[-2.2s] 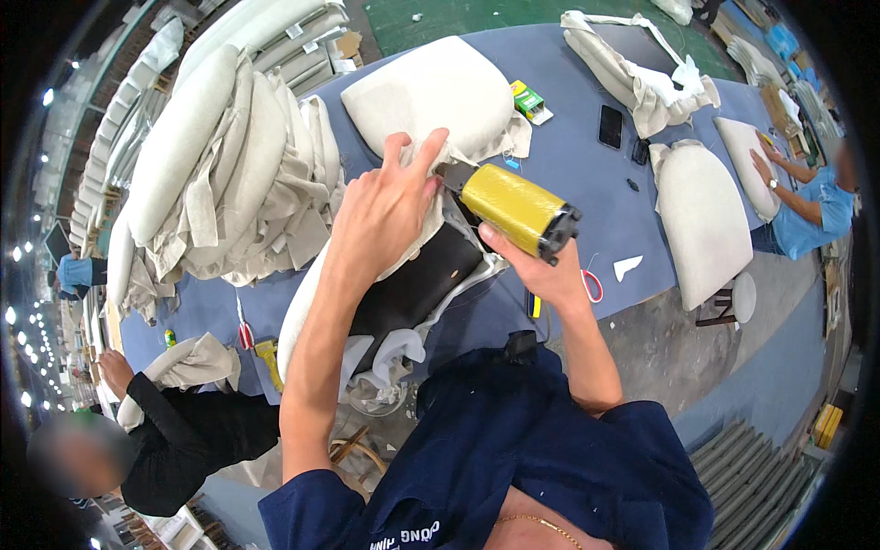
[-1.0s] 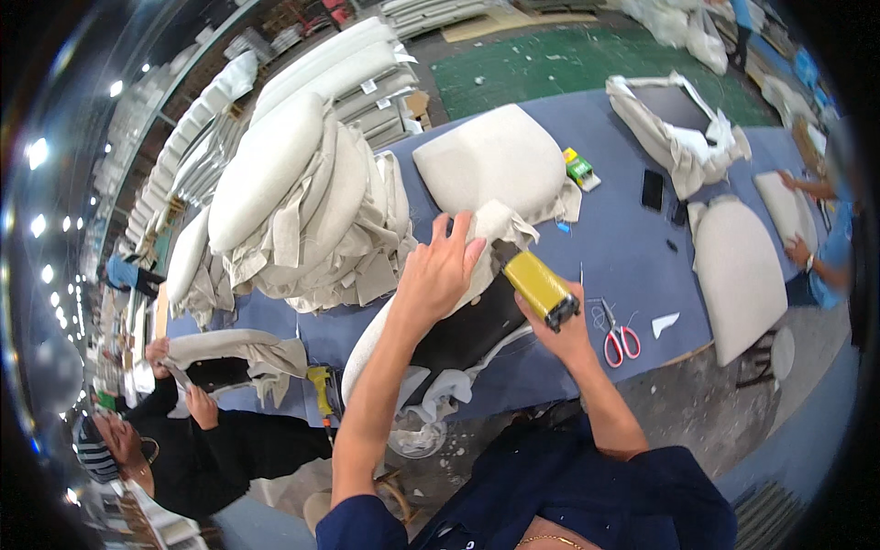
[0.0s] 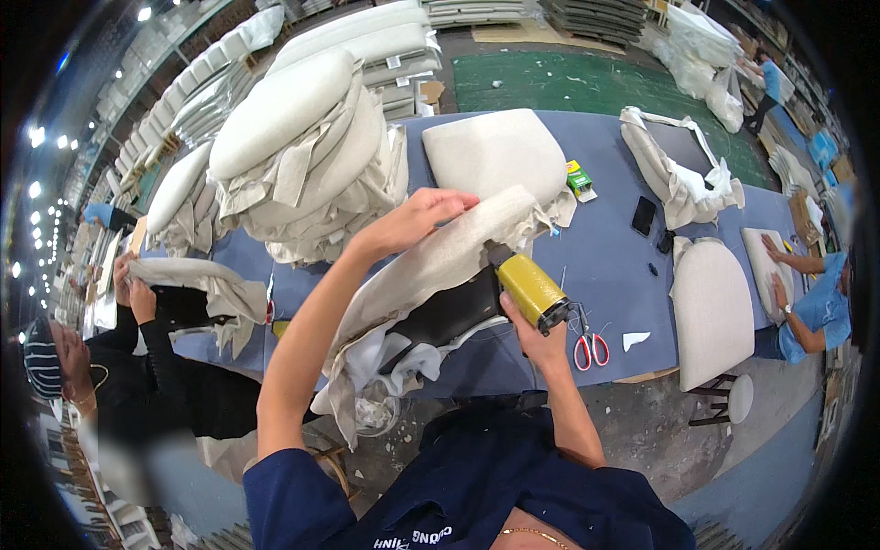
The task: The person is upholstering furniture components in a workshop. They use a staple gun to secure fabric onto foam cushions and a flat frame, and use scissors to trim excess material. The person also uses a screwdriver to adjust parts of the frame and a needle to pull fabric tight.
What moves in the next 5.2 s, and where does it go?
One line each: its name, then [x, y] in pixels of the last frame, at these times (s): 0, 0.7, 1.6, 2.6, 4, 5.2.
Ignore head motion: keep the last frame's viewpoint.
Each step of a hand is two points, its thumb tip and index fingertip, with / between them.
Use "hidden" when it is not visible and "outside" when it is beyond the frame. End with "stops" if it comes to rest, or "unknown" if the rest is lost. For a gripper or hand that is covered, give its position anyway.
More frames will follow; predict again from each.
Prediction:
beige fabric-covered seat cushion with black base: [426, 291] [443, 297] [425, 300] [438, 301] [472, 308] [489, 340]
yellow pneumatic staple gun: [529, 289] [506, 305] [502, 315] [565, 317] [604, 305] [604, 305]
left hand: [464, 223]/[474, 201] [442, 267]/[476, 213] [449, 270]/[444, 223] [406, 357]/[391, 303] [426, 367]/[397, 323] [432, 425]/[410, 372]
right hand: [501, 297]/[509, 293] [472, 318]/[481, 300] [477, 324]/[487, 317] [566, 334]/[575, 323] [622, 231]/[629, 229] [619, 247]/[624, 244]

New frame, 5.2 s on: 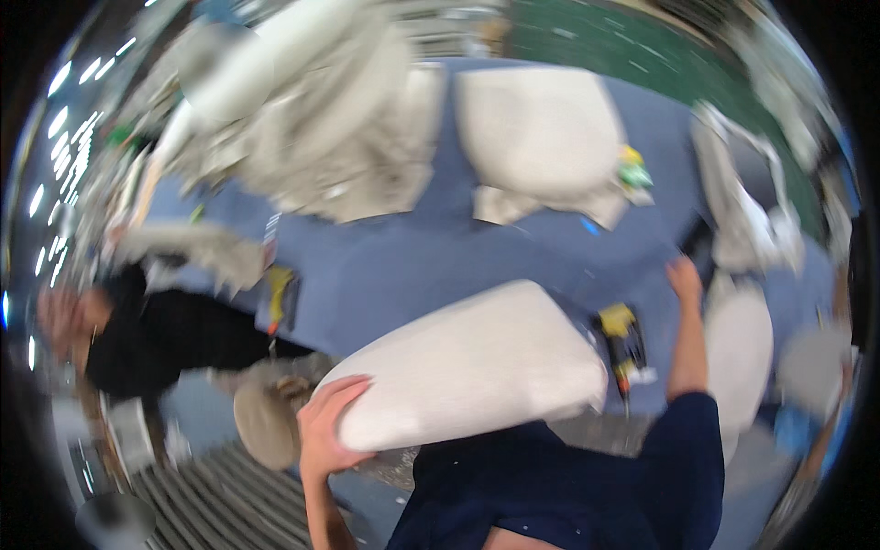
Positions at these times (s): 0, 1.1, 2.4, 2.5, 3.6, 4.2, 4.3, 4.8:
beige fabric-covered seat cushion with black base: [467, 368] [438, 320] [426, 309] [424, 308] [332, 352] [399, 313] stops
left hand: [380, 441]/[367, 386] [365, 372]/[340, 325] [382, 388]/[377, 348] [398, 397]/[368, 342] [262, 407]/[248, 394] [443, 417]/[435, 408] [451, 416]/[438, 404] [441, 428]/[390, 410]
right hand: [667, 266]/[674, 262] [596, 240]/[548, 228] [467, 227]/[464, 202] [485, 213]/[458, 203] [501, 376]/[503, 382] [499, 262]/[512, 259] [518, 273]/[524, 265] [520, 329]/[525, 297]

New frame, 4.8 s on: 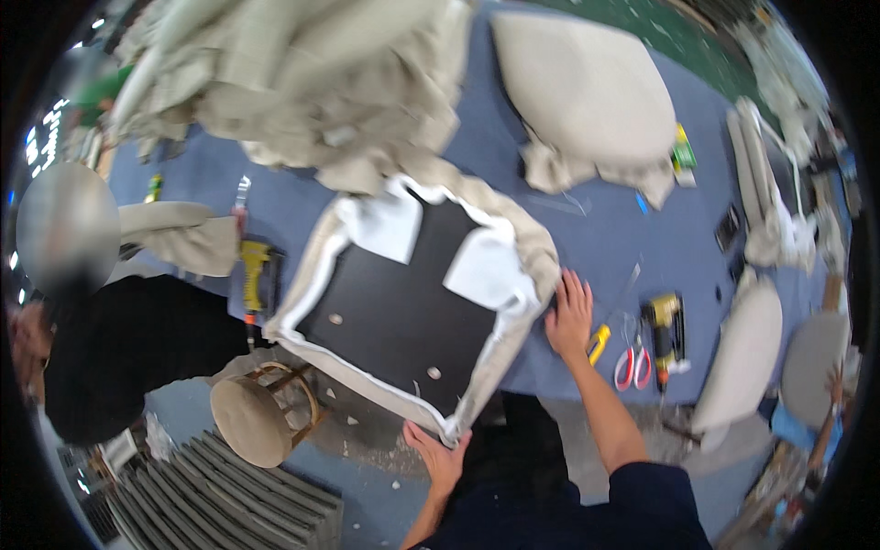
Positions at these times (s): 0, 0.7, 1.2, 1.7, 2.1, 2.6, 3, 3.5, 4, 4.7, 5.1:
beige fabric-covered seat cushion with black base: [413, 305] [418, 319] [527, 498] [466, 348] [445, 312] [420, 288] stops
scissors with red and white handles: [635, 357] [635, 357] [627, 342] [553, 444] [522, 454] [515, 453] [511, 452] [509, 444] [512, 434] [549, 405] [653, 327]
small off-white fabric scrap: hidden hidden hidden hidden hidden hidden hidden hidden [483, 414] [487, 450] [490, 430]
left hand: [469, 434]/[407, 420] [452, 412]/[426, 391] outside [496, 412]/[500, 402] [488, 413]/[497, 400] [490, 411]/[490, 403] [496, 407]/[490, 405] [492, 405]/[482, 405] [482, 412]/[476, 412] [474, 463]/[470, 461] [359, 394]/[358, 387]
right hand: [553, 313]/[560, 277] [566, 329]/[576, 305] [624, 354]/[632, 346] [541, 452]/[534, 450] [529, 451]/[513, 471] [522, 452]/[508, 473] [516, 447]/[499, 470] [514, 436]/[499, 460] [509, 430]/[500, 453] [553, 387]/[542, 410] [646, 313]/[645, 315]

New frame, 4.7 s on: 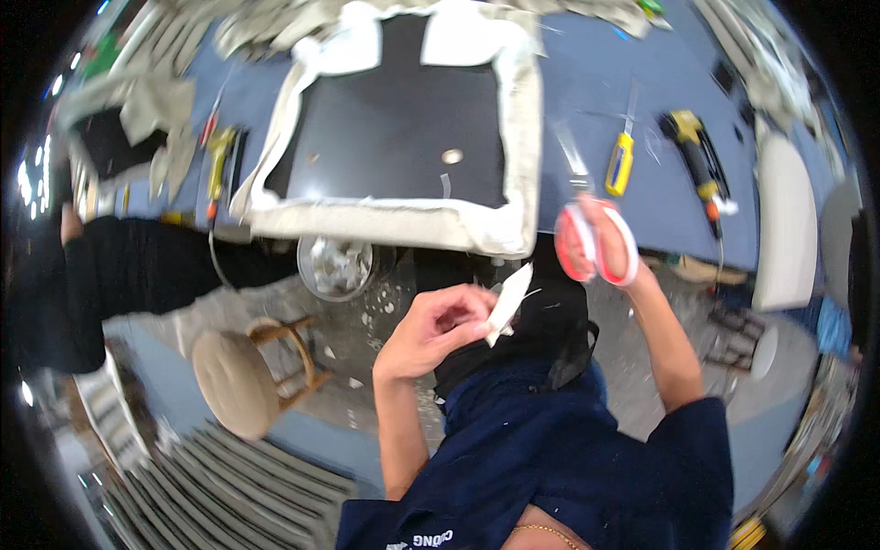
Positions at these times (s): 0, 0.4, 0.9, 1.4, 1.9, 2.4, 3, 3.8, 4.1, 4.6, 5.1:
scissors with red and white handles: [588, 217] [685, 163] [651, 166] [658, 175] stops
small off-white fabric scrap: [509, 302] [508, 270] [507, 235] [530, 230] stops
left hand: [490, 330]/[484, 328] [338, 298]/[337, 294] [519, 233]/[511, 211] [520, 238]/[520, 226] stops
right hand: [587, 189]/[580, 241] [671, 146]/[672, 157] [662, 169]/[667, 161] unknown

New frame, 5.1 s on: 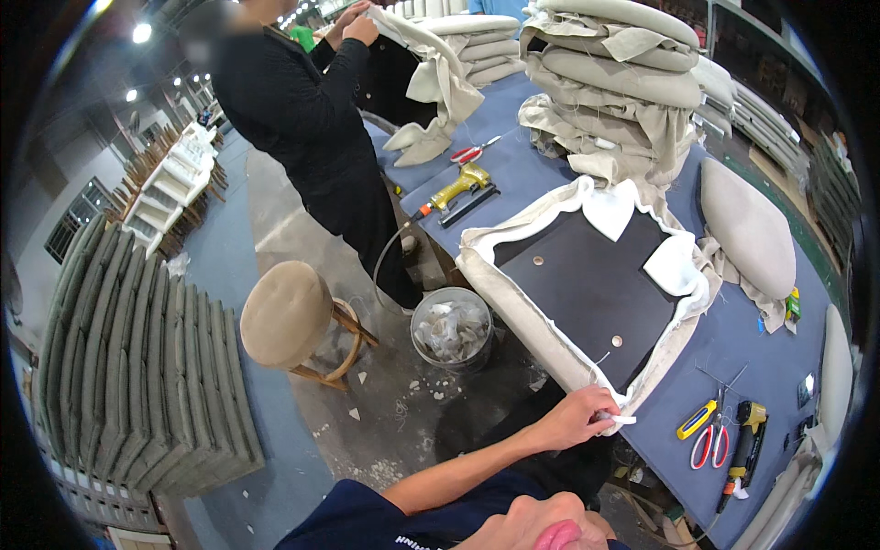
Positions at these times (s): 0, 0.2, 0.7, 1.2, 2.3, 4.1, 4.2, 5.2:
beige fabric-covered seat cushion with black base: [588, 289] [588, 289] [588, 289] [588, 289] [588, 289] [683, 326] [682, 327] [672, 324]
small off-white fabric scrap: [622, 419] [620, 419] [618, 422] [619, 421] [553, 403] hidden hidden hidden
left hand: [612, 422]/[615, 413] [612, 423]/[613, 416] [609, 425]/[611, 416] [610, 424]/[613, 417] [546, 403]/[550, 398] [644, 417]/[654, 408] [645, 415]/[654, 407] [654, 404]/[660, 395]
right hand: [695, 535]/outside [690, 535]/outside [694, 540]/outside [696, 546]/outside [675, 430]/[689, 420] [645, 414]/[668, 406] [647, 413]/[668, 406] [653, 408]/[668, 402]

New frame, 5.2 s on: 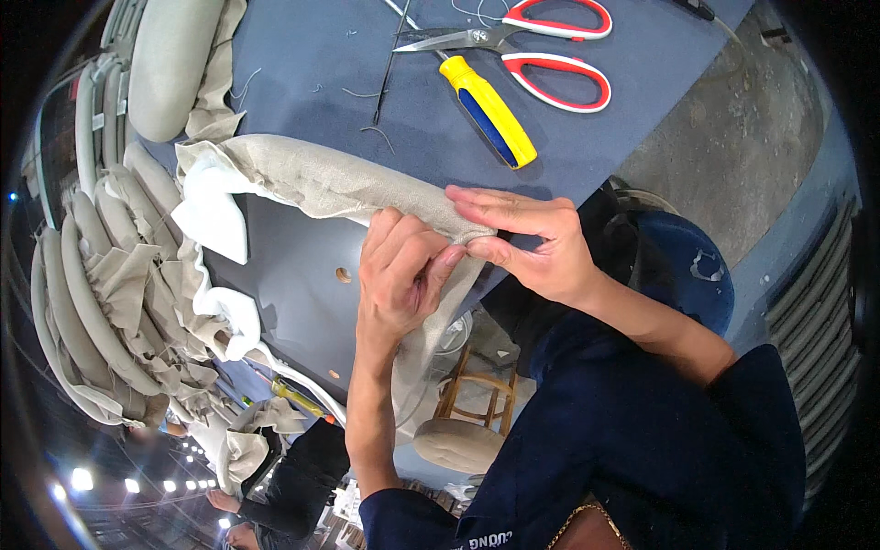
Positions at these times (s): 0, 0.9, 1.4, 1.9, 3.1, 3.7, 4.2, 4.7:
beige fabric-covered seat cushion with black base: [314, 275] [312, 269] [320, 268] [315, 325] [328, 315] [336, 300] [321, 308] [322, 287]
yellow pneumatic staple gun: hidden hidden hidden outside [554, 241] [541, 196] [616, 101] outside
scissors with red and white handles: [520, 41] [520, 41] [520, 41] [520, 41] [520, 41] [520, 41] [520, 41] [547, 7]
left hand: [464, 246]/[445, 245] [464, 234]/[443, 239] [455, 193]/[444, 195] [501, 168]/[487, 165] [460, 155]/[451, 154] [456, 143]/[454, 140] [435, 155]/[426, 154] [463, 135]/[449, 134]
right hand: [473, 247]/[460, 209] [475, 246]/[463, 203] [473, 214]/[464, 185] outside [534, 264]/[539, 210] [541, 226]/[552, 193] [570, 130]/[591, 95] [506, 37]/[509, 9]

